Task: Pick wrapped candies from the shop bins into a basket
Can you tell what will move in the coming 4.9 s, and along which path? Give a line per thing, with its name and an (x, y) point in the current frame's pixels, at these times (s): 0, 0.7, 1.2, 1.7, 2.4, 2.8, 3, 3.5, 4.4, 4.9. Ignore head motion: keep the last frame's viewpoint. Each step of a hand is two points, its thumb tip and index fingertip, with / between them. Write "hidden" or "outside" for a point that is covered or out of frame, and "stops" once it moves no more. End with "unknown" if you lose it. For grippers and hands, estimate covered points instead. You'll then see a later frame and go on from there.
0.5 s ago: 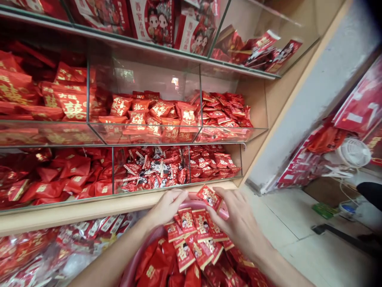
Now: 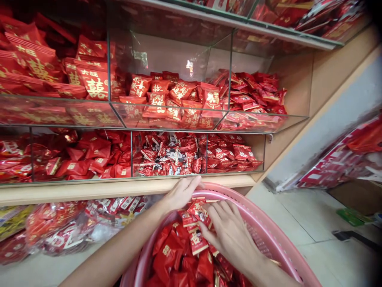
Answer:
pink plastic basket: (212, 249) (217, 244) (220, 227) (219, 218) (222, 209) (223, 209) (222, 214) (215, 253) (213, 257) (213, 254)
red cartoon candy packet: hidden hidden hidden hidden (244, 92) (251, 89) (259, 85) (238, 192) (220, 214) (216, 212)
right hand: (204, 219)/(203, 215) (178, 220)/(191, 212) (256, 96)/(251, 95) (242, 103)/(239, 82) (242, 89)/(243, 83) (262, 76)/(259, 76) (274, 70)/(274, 69) (252, 191)/(242, 180) (223, 225)/(218, 203) (217, 222)/(214, 203)

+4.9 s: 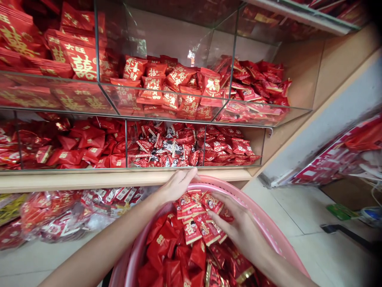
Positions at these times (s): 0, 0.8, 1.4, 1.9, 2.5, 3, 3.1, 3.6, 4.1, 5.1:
pink plastic basket: (206, 243) (207, 239) (209, 238) (218, 212) (214, 202) (215, 204) stops
red cartoon candy packet: (211, 204) (204, 201) (201, 200) hidden hidden hidden hidden hidden hidden hidden
right hand: (211, 213)/(209, 195) (197, 209)/(203, 200) (191, 211)/(201, 200) (270, 93)/(267, 97) (237, 95)/(250, 89) (243, 91)/(252, 89) (243, 93)/(252, 89) (249, 91)/(254, 88) (251, 78)/(256, 87) (257, 68)/(259, 84)

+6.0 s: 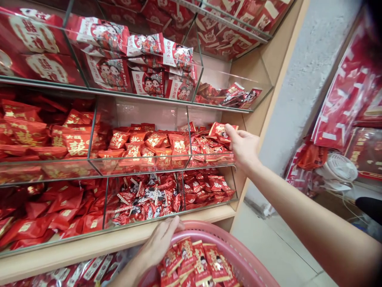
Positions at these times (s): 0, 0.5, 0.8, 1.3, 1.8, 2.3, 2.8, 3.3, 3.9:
pink plastic basket: (202, 261) outside outside outside outside (204, 286) outside outside outside
red cartoon candy packet: (221, 132) (213, 234) (211, 258) outside outside outside stops
red cartoon candy packet: hidden hidden hidden hidden hidden hidden hidden (219, 133) (221, 241)
right hand: (228, 124)/(232, 140) (225, 232)/(238, 270) (220, 257)/outside outside outside (217, 145)/(219, 144) (201, 151)/(209, 142) (218, 131)/(223, 133) (220, 232)/(217, 232)

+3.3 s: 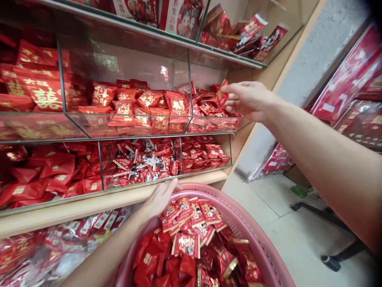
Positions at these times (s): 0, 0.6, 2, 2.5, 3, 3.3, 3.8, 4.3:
pink plastic basket: (200, 246) (198, 243) (195, 234) (195, 234) (195, 234) (195, 234) (195, 234) (192, 243)
red cartoon candy packet: (221, 93) (215, 197) (204, 200) (205, 191) (205, 193) (206, 191) (202, 188) (222, 208)
left hand: (177, 180)/(184, 188) (177, 180)/(184, 189) (195, 215)/(203, 205) (196, 202)/(197, 205) (196, 199)/(193, 209) (196, 196)/(193, 207) (195, 197)/(196, 204) (178, 179)/(181, 190)
right hand: (221, 91)/(227, 92) (215, 191)/(212, 191) (207, 190)/(199, 193) (209, 187)/(201, 184) (211, 182)/(207, 184) (211, 179)/(209, 182) (206, 191)/(203, 191) (226, 211)/(226, 214)

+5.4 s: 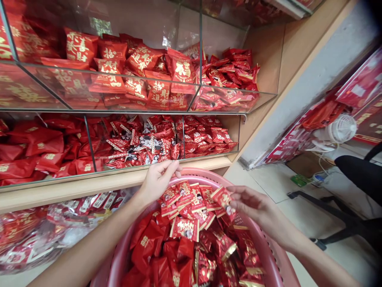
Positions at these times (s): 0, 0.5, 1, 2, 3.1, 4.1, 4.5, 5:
pink plastic basket: (194, 237) (196, 235) (196, 234) (197, 208) (200, 202) (198, 238) stops
red cartoon candy packet: (224, 201) (224, 200) (220, 201) (225, 211) stops
red cartoon candy packet: hidden hidden hidden hidden (276, 67) (221, 194) (197, 178) (199, 180)
left hand: (178, 164)/(181, 174) (179, 164)/(182, 174) (179, 164)/(181, 174) (180, 167)/(180, 179) (178, 168)/(178, 179) (182, 171)/(184, 177) (194, 188)/(196, 184) (195, 189)/(193, 192)
right hand: (232, 203)/(225, 194) (228, 198)/(226, 197) (226, 207)/(223, 209) (235, 187)/(231, 192) (269, 54)/(269, 60) (230, 188)/(237, 193) (210, 175)/(213, 180) (215, 177)/(216, 183)

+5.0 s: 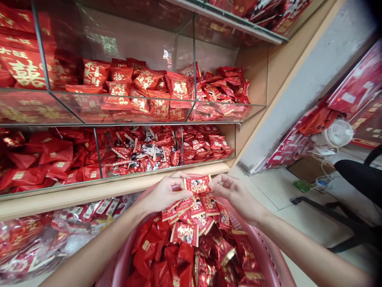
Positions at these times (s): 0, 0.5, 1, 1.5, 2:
pink plastic basket: (194, 241) (196, 241) (194, 243) (193, 247) (196, 259)
red cartoon candy packet: (198, 185) (206, 233) (206, 230) (205, 234) (205, 234)
left hand: (193, 194)/(192, 197) (187, 180)/(188, 187) (187, 183)/(188, 189) (136, 215)/(141, 207) (124, 245)/(125, 217)
right hand: (211, 182)/(213, 187) (217, 226)/(225, 234) (218, 227)/(227, 238) (251, 221)/(252, 215) (259, 242)/(252, 221)

